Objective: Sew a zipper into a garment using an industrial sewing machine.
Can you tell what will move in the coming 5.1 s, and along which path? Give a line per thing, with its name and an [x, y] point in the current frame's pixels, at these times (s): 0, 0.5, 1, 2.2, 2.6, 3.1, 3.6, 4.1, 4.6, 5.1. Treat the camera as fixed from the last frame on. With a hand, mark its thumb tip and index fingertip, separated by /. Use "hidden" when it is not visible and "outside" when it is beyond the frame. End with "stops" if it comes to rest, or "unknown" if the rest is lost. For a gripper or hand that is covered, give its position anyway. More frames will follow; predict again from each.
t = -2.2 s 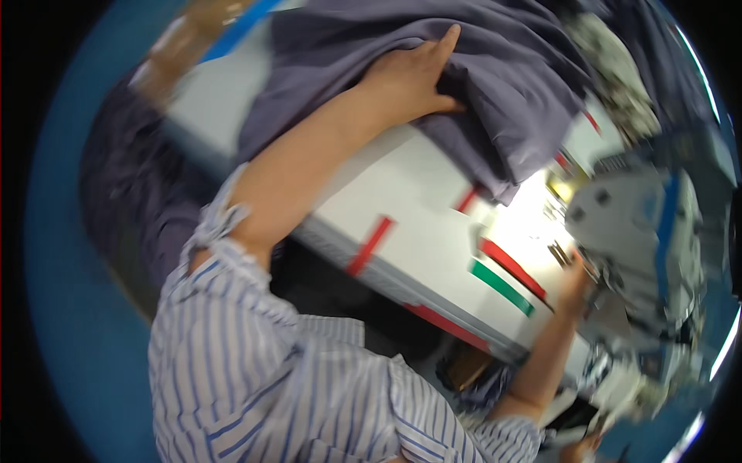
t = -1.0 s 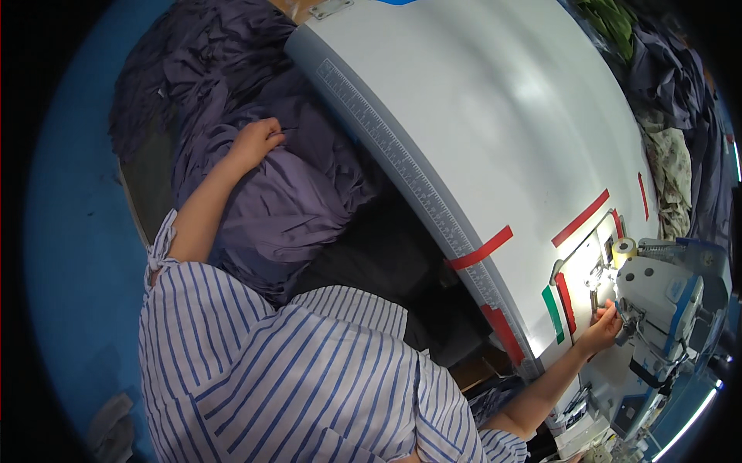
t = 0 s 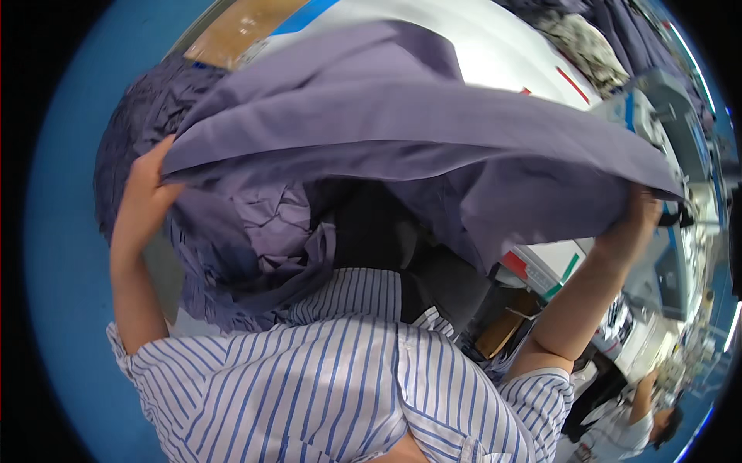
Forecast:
purple fabric garment: [406, 133] [380, 165] [426, 188] [423, 166] [421, 155] [402, 142] [402, 150] [383, 163] [375, 161] [432, 202]
right hand: [648, 168]/[641, 149] [561, 233]/[544, 215] [512, 232]/[503, 200] [523, 199]/[528, 191] [485, 242]/[478, 225] [455, 221]/[452, 203] [443, 248]/[437, 237] [401, 241]/[450, 203] [416, 222]/[420, 210] [589, 295]/[576, 267]

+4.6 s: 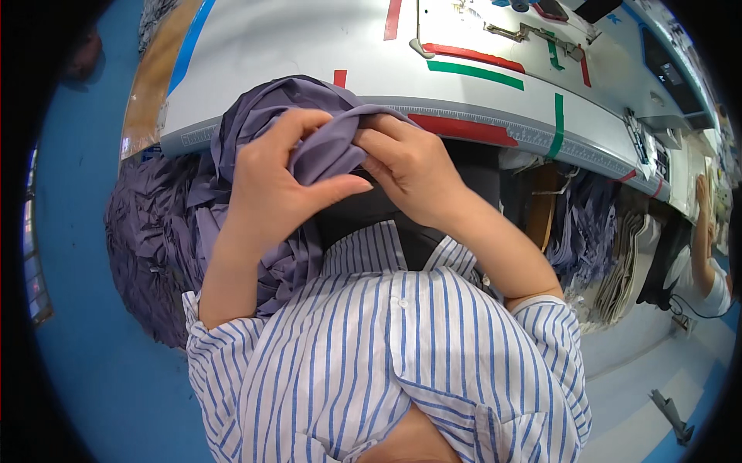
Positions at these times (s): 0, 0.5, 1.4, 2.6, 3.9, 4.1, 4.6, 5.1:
purple fabric garment: [304, 133] [373, 133] [340, 187] [325, 91] [306, 81] [307, 84] [307, 91] [314, 95]
left hand: [345, 163]/[330, 132] [103, 217]/[108, 213] unknown
right hand: [359, 161]/[355, 146] [597, 122]/[559, 98] [566, 202]/[562, 165] [465, 80]/[453, 69] [450, 63]/[464, 67] [469, 78]/[470, 69] [478, 66]/[459, 45] [473, 134]/[472, 117]

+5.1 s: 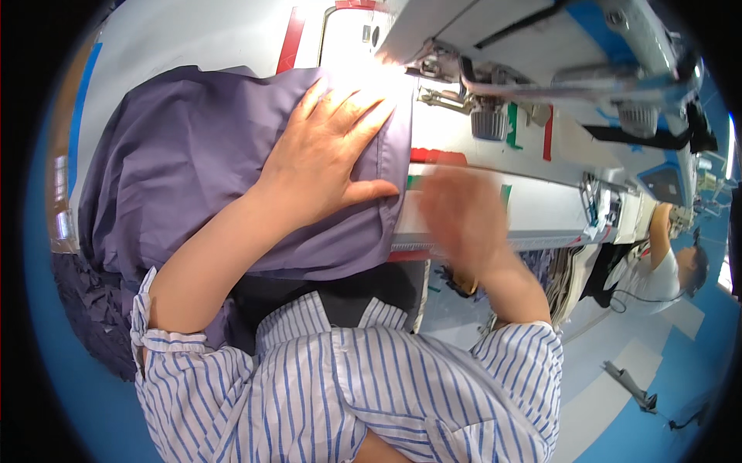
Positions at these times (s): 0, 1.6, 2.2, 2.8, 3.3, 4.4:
purple fabric garment: [232, 179] [259, 206] [260, 204] [261, 204] [252, 171] [252, 171]
left hand: [386, 187]/[388, 104] [331, 113]/[351, 75] [323, 104]/[343, 70] [311, 107]/[341, 85] [320, 160]/[356, 149] [358, 300]/[368, 309]
right hand: [401, 216]/[401, 201] [496, 240]/[498, 240] [524, 252]/[524, 254] [487, 262]/[493, 261] [474, 282]/[478, 282] [488, 223]/[493, 209]

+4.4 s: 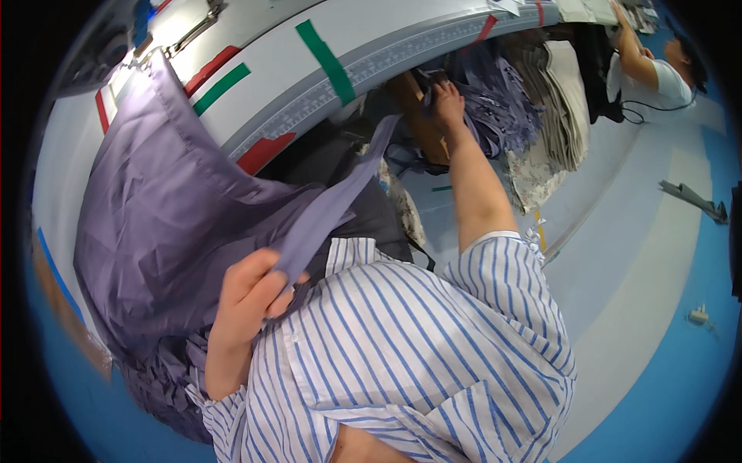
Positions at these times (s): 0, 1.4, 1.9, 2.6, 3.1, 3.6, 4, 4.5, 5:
lavender zipper: [330, 208] [275, 206] [266, 203] [231, 213] [199, 197] [259, 137] [235, 127] [226, 141] [229, 142]
left hand: [283, 256]/[303, 259] [200, 272]/[212, 250] [202, 282]/[212, 261] [227, 235]/[248, 240] [200, 178]/[228, 180] [187, 116]/[175, 87] [215, 163]/[192, 115] [213, 168]/[188, 121] [211, 169]/[189, 124]
right hand: [435, 94]/[430, 79] [389, 121]/[384, 113] [389, 97]/[385, 89] [289, 308]/[283, 296] [264, 269]/[229, 276] [228, 95]/[194, 94] [219, 106]/[185, 106] [229, 115]/[192, 110] [236, 115]/[199, 111]

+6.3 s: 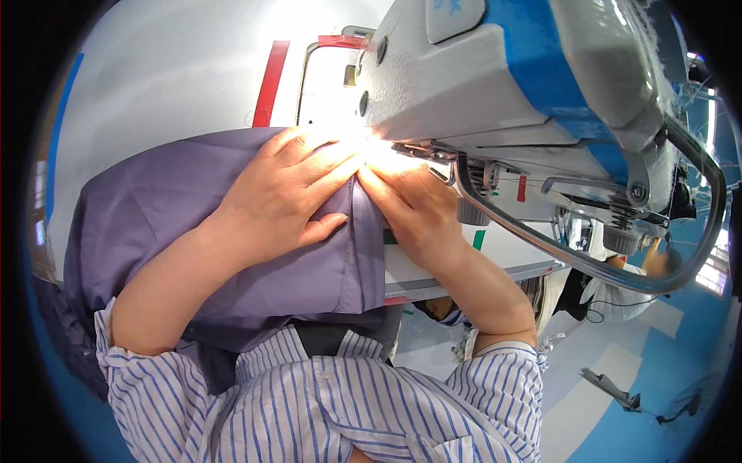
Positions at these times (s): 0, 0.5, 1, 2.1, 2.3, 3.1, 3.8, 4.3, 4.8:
purple fabric garment: [226, 226] [221, 229] [233, 232] [222, 245] [221, 245] [229, 247] [231, 228] [228, 212] [215, 200]
lavender zipper: [370, 237] [369, 238] [346, 242] [257, 217] [257, 217] [356, 248] [358, 248] [361, 245] [359, 227]
left hand: [332, 219]/[356, 159] [329, 211]/[346, 154] [349, 284]/[335, 202] [334, 342]/[321, 339] [332, 346]/[313, 346] [333, 356]/[330, 360] [330, 216]/[354, 176] [338, 238]/[365, 190] [335, 189]/[356, 159]
right hand: [378, 194]/[364, 168] [382, 191]/[365, 162] [331, 338]/[307, 338] [320, 375]/[334, 365] [357, 337]/[351, 325] [355, 320]/[355, 320] [360, 317]/[364, 319] [361, 310]/[361, 305] [364, 277]/[363, 272]

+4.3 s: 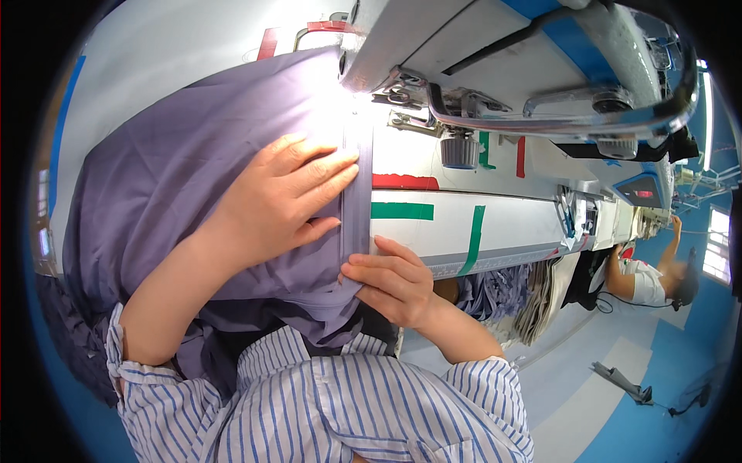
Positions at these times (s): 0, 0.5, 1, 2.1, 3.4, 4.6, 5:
purple fabric garment: [220, 191] [208, 179] [218, 209] [217, 219] [219, 190] [212, 164] [222, 195]
lavender zipper: [356, 226] [353, 206] [281, 219] [274, 202] [356, 237] [356, 204] [296, 219]
left hand: [332, 218]/[356, 167] [328, 168]/[347, 136] [270, 271]/[270, 240] [335, 343]/[320, 339] [332, 208]/[349, 164] [337, 169]/[351, 135] [301, 284]/[292, 264]
right hand: [358, 294]/[358, 289] [360, 259]/[358, 252] [314, 342]/[301, 302] [353, 298]/[341, 287] [355, 306]/[366, 310] [358, 257]/[355, 245] [345, 294]/[340, 252]

